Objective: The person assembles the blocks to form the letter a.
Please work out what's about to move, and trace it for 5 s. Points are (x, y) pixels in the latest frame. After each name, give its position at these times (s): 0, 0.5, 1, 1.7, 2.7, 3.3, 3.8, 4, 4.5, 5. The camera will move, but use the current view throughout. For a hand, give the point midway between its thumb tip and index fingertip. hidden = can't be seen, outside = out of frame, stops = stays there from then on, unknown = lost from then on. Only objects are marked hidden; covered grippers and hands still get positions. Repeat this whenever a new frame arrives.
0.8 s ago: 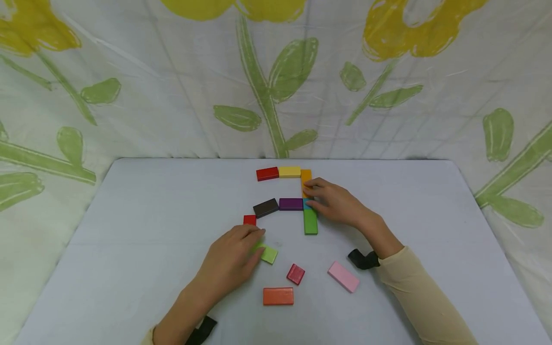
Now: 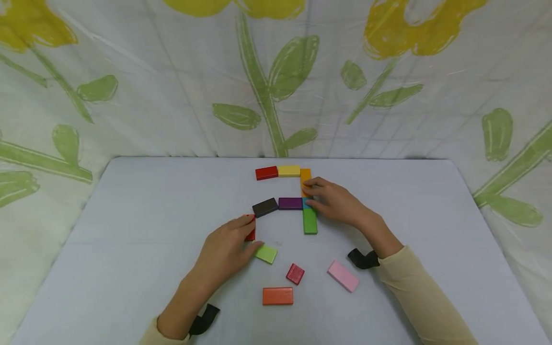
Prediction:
right hand: (301, 197) (301, 197) (301, 197) (300, 197) (300, 198) (299, 206) (304, 225) (306, 233) (320, 252) (331, 269)

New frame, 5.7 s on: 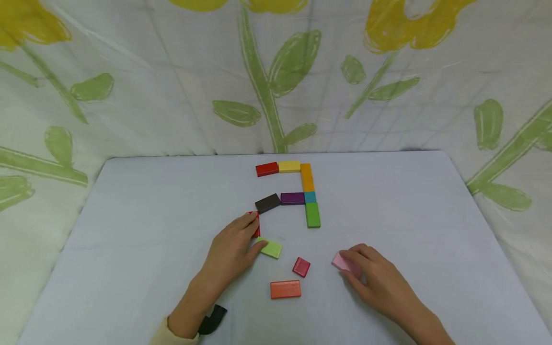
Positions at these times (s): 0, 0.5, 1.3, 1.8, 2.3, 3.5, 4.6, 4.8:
pink rectangular block: (347, 265) (341, 260) (332, 248) stops
right hand: (338, 265) (334, 262) (325, 249) (324, 249) (323, 249) (320, 250) (294, 276) (293, 277)

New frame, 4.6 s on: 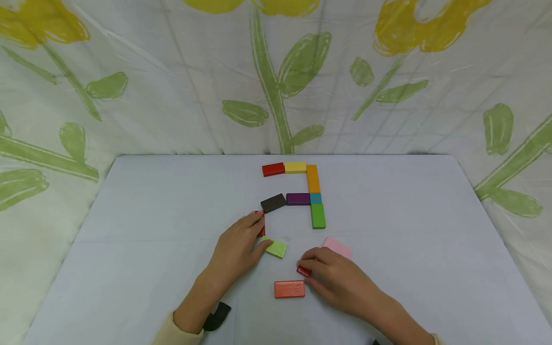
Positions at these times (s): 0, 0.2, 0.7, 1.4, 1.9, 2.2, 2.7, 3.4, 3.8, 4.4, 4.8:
small red square block: (304, 270) (304, 270) (304, 269) (304, 268) (303, 265) (309, 251) (313, 239) stops
right hand: (298, 276) (297, 277) (300, 275) (298, 273) (297, 269) (304, 256) (309, 244) stops

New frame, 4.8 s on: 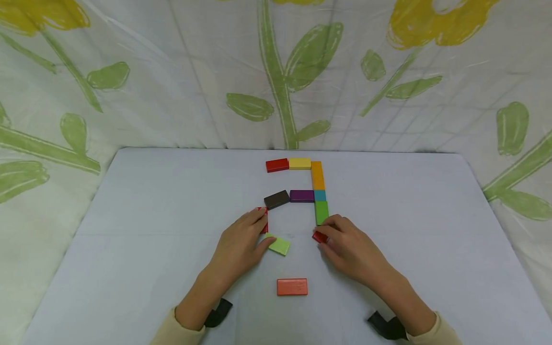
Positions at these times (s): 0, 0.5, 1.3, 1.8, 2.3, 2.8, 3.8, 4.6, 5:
salmon orange rectangular block: (292, 287) (292, 287) (292, 287) (288, 288) (288, 286) (292, 279) (300, 254) stops
right hand: (314, 240) (311, 246) (285, 286) (281, 294) (281, 292) (286, 283) (296, 257) stops

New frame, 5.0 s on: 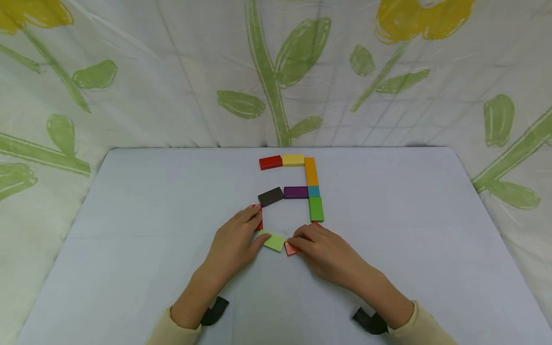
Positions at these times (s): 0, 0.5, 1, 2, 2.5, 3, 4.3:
right hand: (290, 250) (291, 249) (290, 249) (313, 242) (320, 241) (325, 241) (337, 230)

